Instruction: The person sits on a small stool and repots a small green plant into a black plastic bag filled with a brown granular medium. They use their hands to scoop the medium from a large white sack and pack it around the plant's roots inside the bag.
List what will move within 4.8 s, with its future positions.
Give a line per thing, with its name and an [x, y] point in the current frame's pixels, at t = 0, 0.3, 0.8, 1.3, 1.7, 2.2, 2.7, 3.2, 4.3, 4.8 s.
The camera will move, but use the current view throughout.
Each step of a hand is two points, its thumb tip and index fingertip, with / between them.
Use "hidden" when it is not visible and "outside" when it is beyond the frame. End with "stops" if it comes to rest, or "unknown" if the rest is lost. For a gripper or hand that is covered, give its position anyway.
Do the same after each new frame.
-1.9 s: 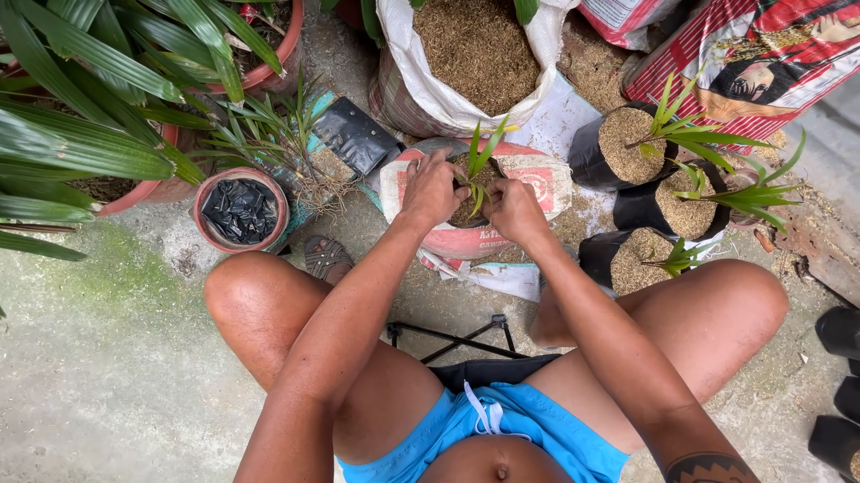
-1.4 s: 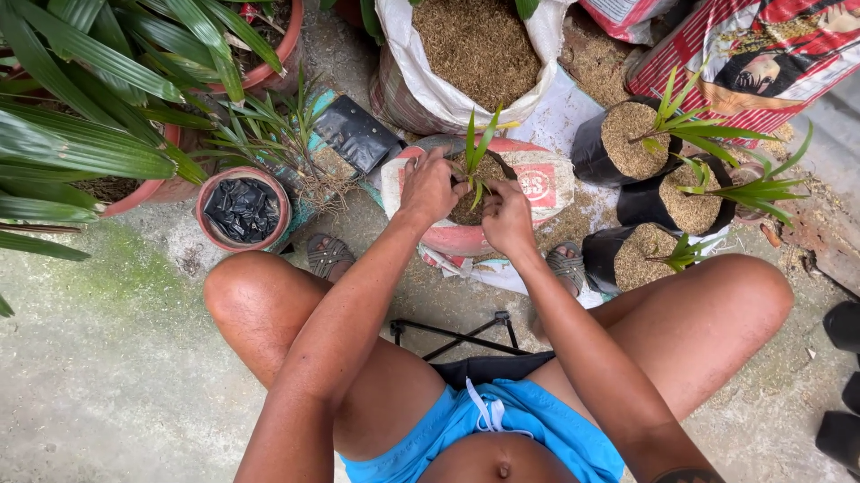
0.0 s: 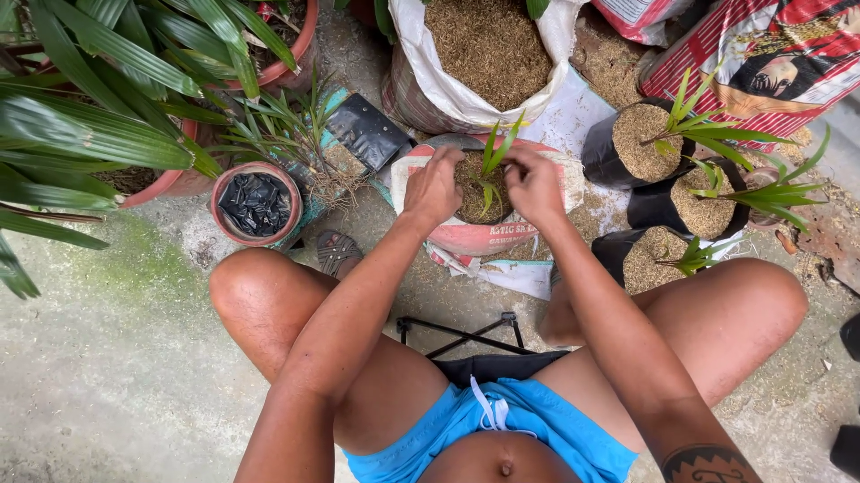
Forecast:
black plastic grow bag with green seedling: [481, 189] [482, 187] [482, 163] [477, 171] [470, 189] [466, 191] [468, 180] stops
left hand: [456, 196]/[459, 161] [456, 201]/[445, 205] [442, 168]/[428, 177] [445, 185]/[442, 197] [448, 201]/[433, 210] [436, 194]/[426, 200] [435, 187]/[428, 195] [458, 189]/[440, 201] [437, 196]/[432, 207] [438, 200]/[434, 209]
right hand: [510, 175]/[498, 164] [515, 183]/[519, 189] [517, 178]/[516, 182] [518, 174]/[511, 176] [499, 182]/[508, 177] [509, 172]/[512, 170] [509, 182]/[502, 190] [508, 179]/[503, 185] [473, 76]/[500, 74] [496, 101]/[530, 82]

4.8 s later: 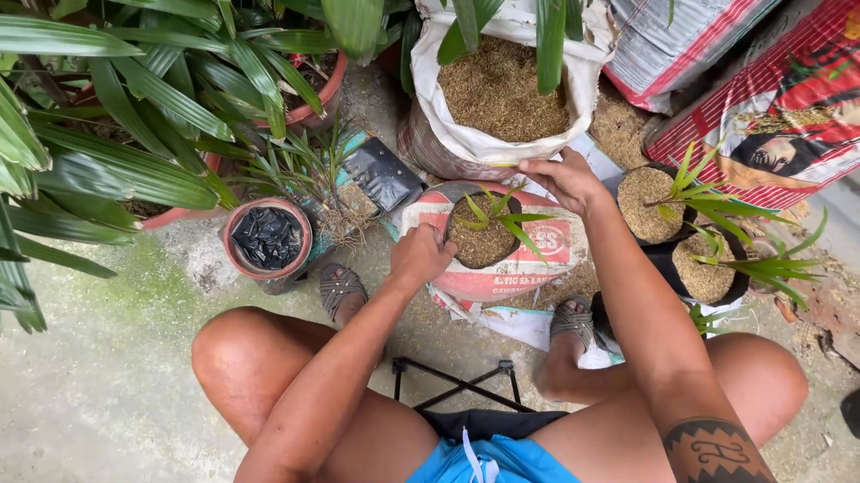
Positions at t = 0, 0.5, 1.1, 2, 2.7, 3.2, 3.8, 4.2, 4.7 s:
left hand: [448, 250]/[444, 257] [453, 247]/[438, 255] [459, 237]/[448, 229] [487, 228]/[484, 224] [470, 229]/[469, 230] [471, 228]/[469, 232] [472, 227]/[469, 231] [475, 226]/[472, 230] [480, 226]/[476, 227]
right hand: [512, 163]/[544, 145] [478, 117]/[509, 85] [502, 126]/[512, 102] [563, 180]/[558, 171] [497, 210]/[509, 193] [490, 212]/[504, 198] [488, 216]/[489, 207] [496, 238]/[498, 205] [506, 226]/[500, 205]

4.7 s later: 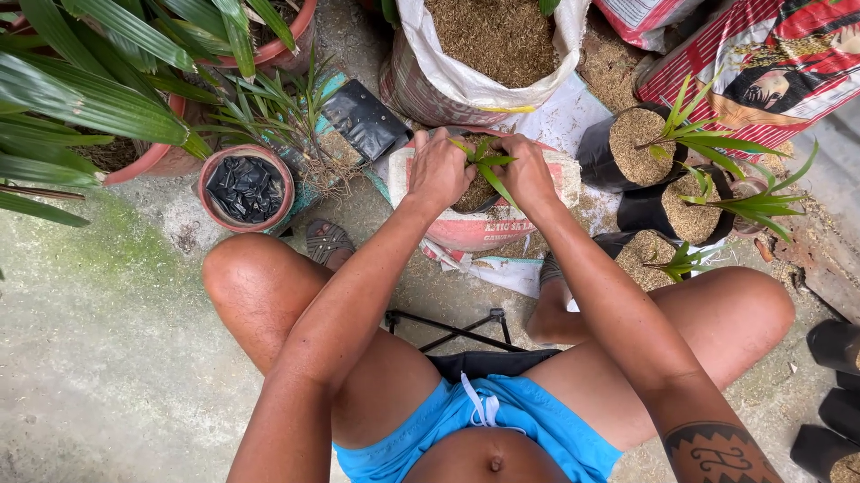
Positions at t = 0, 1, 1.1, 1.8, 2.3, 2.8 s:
left hand: [472, 169]/[468, 170] [476, 165]/[468, 160] [474, 164]/[469, 153] [452, 206]/[434, 208] [454, 209]/[452, 221] [447, 200]/[445, 207]
right hand: [500, 166]/[493, 144] [509, 173]/[498, 161] [510, 175]/[500, 165] [510, 209]/[487, 188] [515, 212]/[490, 198] [496, 225]/[468, 212]

